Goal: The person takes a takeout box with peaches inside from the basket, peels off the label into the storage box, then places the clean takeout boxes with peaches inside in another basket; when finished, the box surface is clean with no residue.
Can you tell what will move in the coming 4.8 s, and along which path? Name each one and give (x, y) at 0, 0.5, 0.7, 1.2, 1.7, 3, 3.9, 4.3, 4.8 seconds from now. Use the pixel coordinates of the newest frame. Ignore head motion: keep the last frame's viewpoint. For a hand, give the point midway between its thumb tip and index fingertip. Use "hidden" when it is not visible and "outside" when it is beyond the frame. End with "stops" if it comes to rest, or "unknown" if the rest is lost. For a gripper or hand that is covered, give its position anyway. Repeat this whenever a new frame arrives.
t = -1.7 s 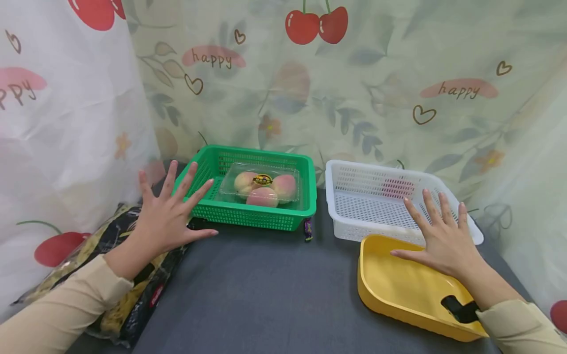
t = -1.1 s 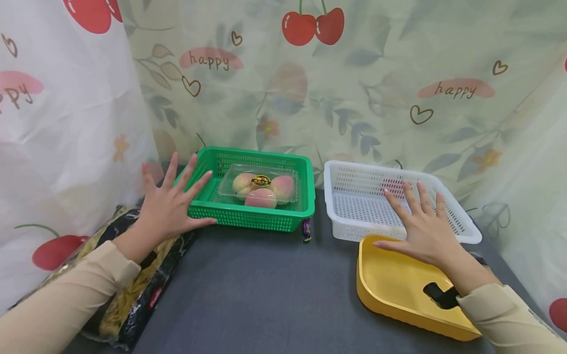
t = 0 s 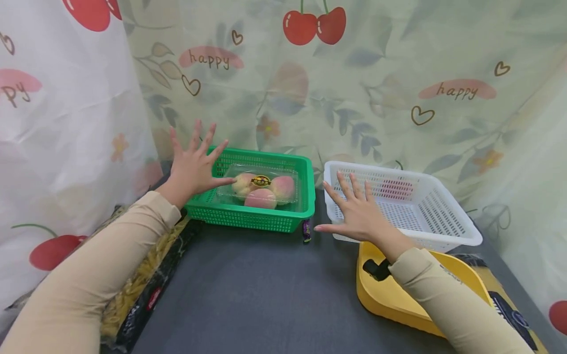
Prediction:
round black and gold label: (260, 181) (260, 181) (260, 181) (260, 181) (260, 181) (260, 181) (262, 180) (259, 175) (253, 169)
left hand: (234, 161) (231, 150) (230, 148) (223, 147) (231, 152) (238, 173) (235, 169) (229, 164) (221, 159)
right hand: (320, 203) (301, 187) (298, 180) (300, 178) (304, 187) stops

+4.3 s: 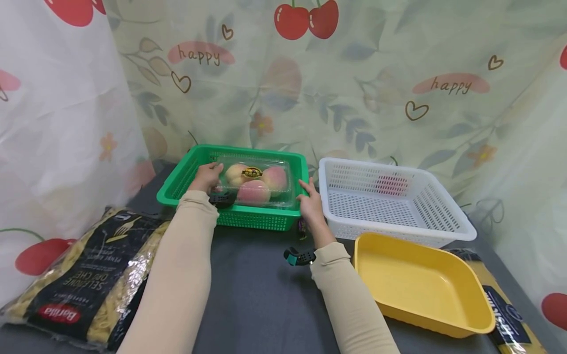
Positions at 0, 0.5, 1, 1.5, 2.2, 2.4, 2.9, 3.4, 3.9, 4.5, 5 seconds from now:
clear plastic box of peaches: (252, 182) (247, 176) (245, 169) (238, 159) (243, 152) (248, 152) (247, 174) (237, 205) (229, 250) (224, 284) (223, 300)
round black and gold label: (252, 173) (246, 168) (243, 159) (233, 148) (236, 142) (241, 143) (237, 163) (227, 191) (221, 232) (217, 266) (220, 286)
left hand: (222, 162) (213, 158) (207, 150) (197, 146) (196, 139) (199, 140) (193, 152) (182, 175) (177, 206) (173, 238) (180, 255)

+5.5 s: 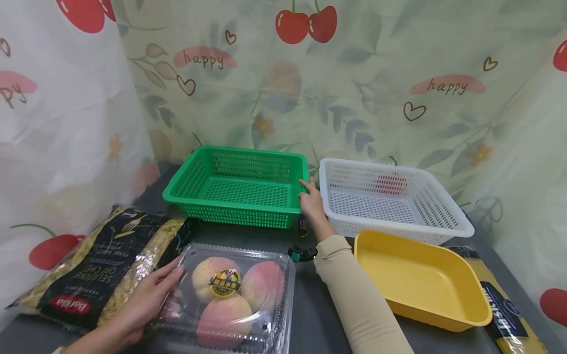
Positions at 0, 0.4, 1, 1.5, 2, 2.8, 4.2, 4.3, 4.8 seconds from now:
clear plastic box of peaches: (227, 299) (233, 297) (259, 297) (278, 293) (288, 290) stops
round black and gold label: (225, 283) (234, 279) (260, 281) (279, 275) (289, 272) stops
left hand: (187, 259) (193, 259) (215, 265) (234, 263) (247, 255) stops
right hand: (300, 186) (296, 185) (286, 189) (291, 212) (284, 243) (280, 260) (286, 262) stops

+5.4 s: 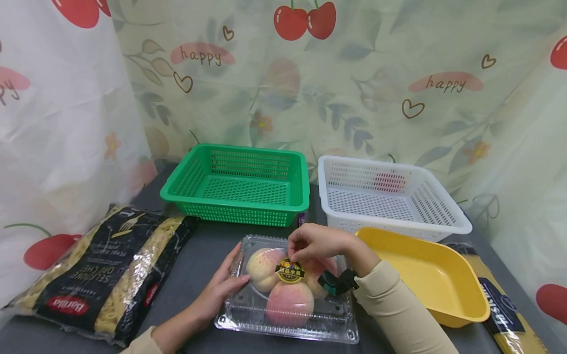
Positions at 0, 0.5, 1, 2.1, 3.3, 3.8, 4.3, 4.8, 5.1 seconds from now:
round black and gold label: (290, 270) (289, 269) (289, 270) (289, 270) (283, 264) (291, 257) (325, 248) (354, 247) (367, 250)
right hand: (292, 259) (291, 256) (292, 260) (298, 262) (289, 256) (298, 250) (329, 242) (355, 241) (367, 242)

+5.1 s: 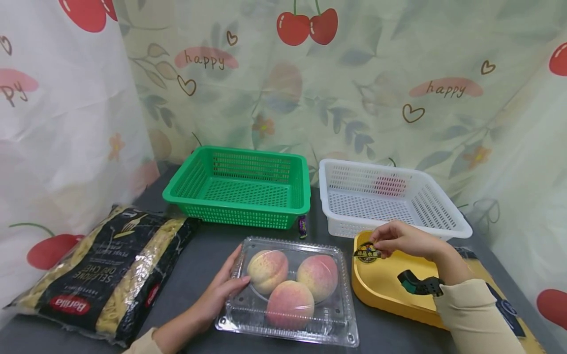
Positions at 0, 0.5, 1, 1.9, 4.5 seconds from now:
round black and gold label: (368, 253) (381, 258) (386, 266) (397, 267) (392, 264)
right hand: (368, 245) (381, 246) (389, 256) (395, 258) (443, 208)

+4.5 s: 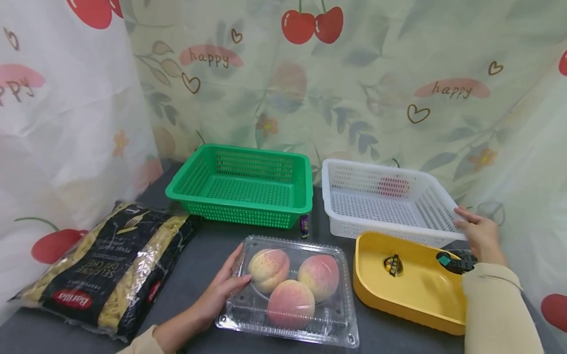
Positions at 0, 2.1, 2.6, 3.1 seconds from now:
clear plastic box of peaches: (290, 289) (322, 242) (341, 218) (362, 195)
left hand: (250, 253) (269, 219) (287, 198) (312, 178)

